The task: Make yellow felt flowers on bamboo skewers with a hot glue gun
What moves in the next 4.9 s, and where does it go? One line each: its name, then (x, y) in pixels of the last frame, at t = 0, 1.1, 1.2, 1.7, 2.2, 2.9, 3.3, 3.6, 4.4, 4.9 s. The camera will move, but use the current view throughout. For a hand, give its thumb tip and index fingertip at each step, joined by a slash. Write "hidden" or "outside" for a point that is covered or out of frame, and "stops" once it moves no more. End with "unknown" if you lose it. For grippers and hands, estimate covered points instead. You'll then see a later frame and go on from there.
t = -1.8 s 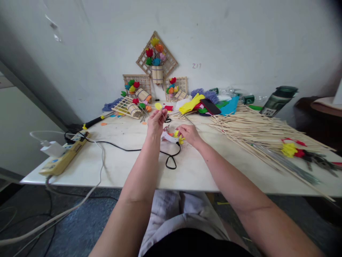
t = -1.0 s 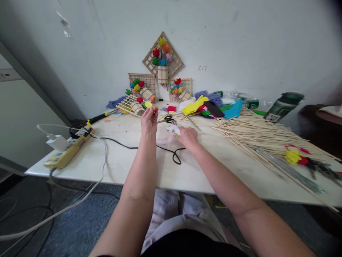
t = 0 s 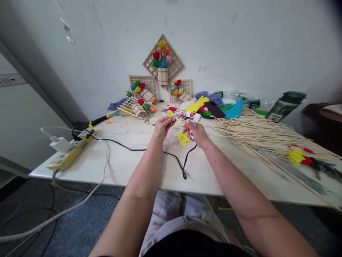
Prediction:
right hand: (188, 120)/(184, 127) (187, 120)/(187, 131) (187, 120)/(186, 131) (186, 121)/(186, 132) (185, 121)/(187, 133) (185, 121)/(186, 133) (186, 121)/(187, 132) (185, 121)/(187, 132) (183, 123)/(185, 132) (182, 123)/(184, 133)

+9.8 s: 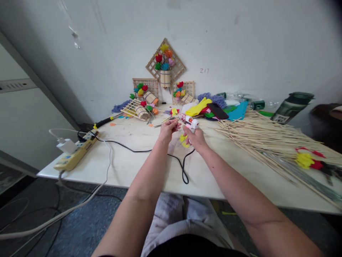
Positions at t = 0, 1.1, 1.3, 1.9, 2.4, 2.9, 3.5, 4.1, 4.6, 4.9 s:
white patterned hot glue gun: (189, 121) (188, 121) (189, 121) (191, 119) (195, 119) (191, 120) (175, 142) (173, 137) stops
bamboo skewer with yellow felt tip: (177, 122) (176, 122) (176, 122) (177, 123) (177, 122) (165, 116) (181, 111) (183, 121) (186, 124) (190, 130)
yellow felt petal: hidden hidden hidden hidden hidden hidden hidden (192, 139) (195, 129) (200, 124)
left hand: (179, 120)/(178, 122) (178, 121)/(177, 122) (179, 121)/(177, 122) (180, 122)/(178, 124) (179, 121)/(178, 122) (167, 114)/(165, 115) (183, 109)/(182, 111) (185, 119)/(184, 120) (188, 122)/(186, 124) (194, 127)/(192, 128)
right hand: (183, 126)/(183, 132) (182, 126)/(184, 133) (182, 126)/(184, 134) (184, 125)/(185, 133) (186, 124)/(186, 132) (186, 125)/(188, 126) (166, 140)/(169, 138) (193, 140)/(188, 137) (195, 128)/(195, 130) (199, 122)/(201, 123)

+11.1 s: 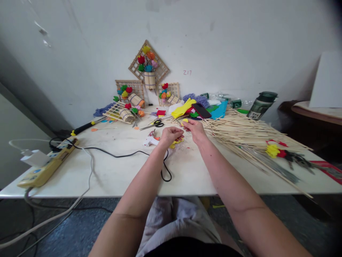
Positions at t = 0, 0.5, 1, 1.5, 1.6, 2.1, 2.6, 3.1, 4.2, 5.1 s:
bamboo skewer with yellow felt tip: (182, 131) (182, 132) (181, 133) (182, 133) (182, 133) (182, 134) (182, 134) (182, 134) (178, 134) (174, 122)
left hand: (186, 131)/(183, 133) (187, 133)/(184, 135) (186, 132)/(183, 134) (185, 133)/(183, 134) (185, 133)/(183, 134) (186, 134)/(183, 135) (186, 133)/(183, 134) (186, 135)/(183, 136) (181, 127)/(180, 128) (167, 119)/(167, 119)
right hand: (182, 122)/(182, 123) (181, 122)/(183, 126) (182, 124)/(182, 126) (181, 125)/(182, 128) (183, 122)/(183, 125) (185, 120)/(184, 123) (181, 123)/(183, 125) (182, 123)/(184, 125) (182, 120)/(181, 126) (175, 133)/(176, 135)

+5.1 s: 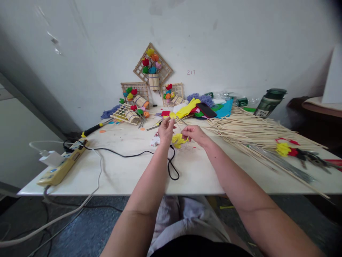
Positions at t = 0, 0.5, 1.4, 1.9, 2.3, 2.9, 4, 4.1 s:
bamboo skewer with yellow felt tip: (180, 122) (187, 126) (186, 126) (186, 129) (184, 127) (191, 122) (177, 128) (177, 128)
left hand: (173, 119)/(173, 119) (168, 118)/(167, 122) (175, 122)/(170, 126) (181, 124)/(177, 132) (184, 127)/(181, 130) (174, 122)/(171, 125) (174, 120)/(173, 121) (174, 120)/(173, 121)
right hand: (181, 133)/(182, 134) (185, 130)/(185, 131) (186, 129)/(186, 131) (183, 126)/(185, 128) (186, 123)/(187, 125) (190, 118)/(192, 124) (177, 131)/(177, 134) (177, 131)/(177, 134)

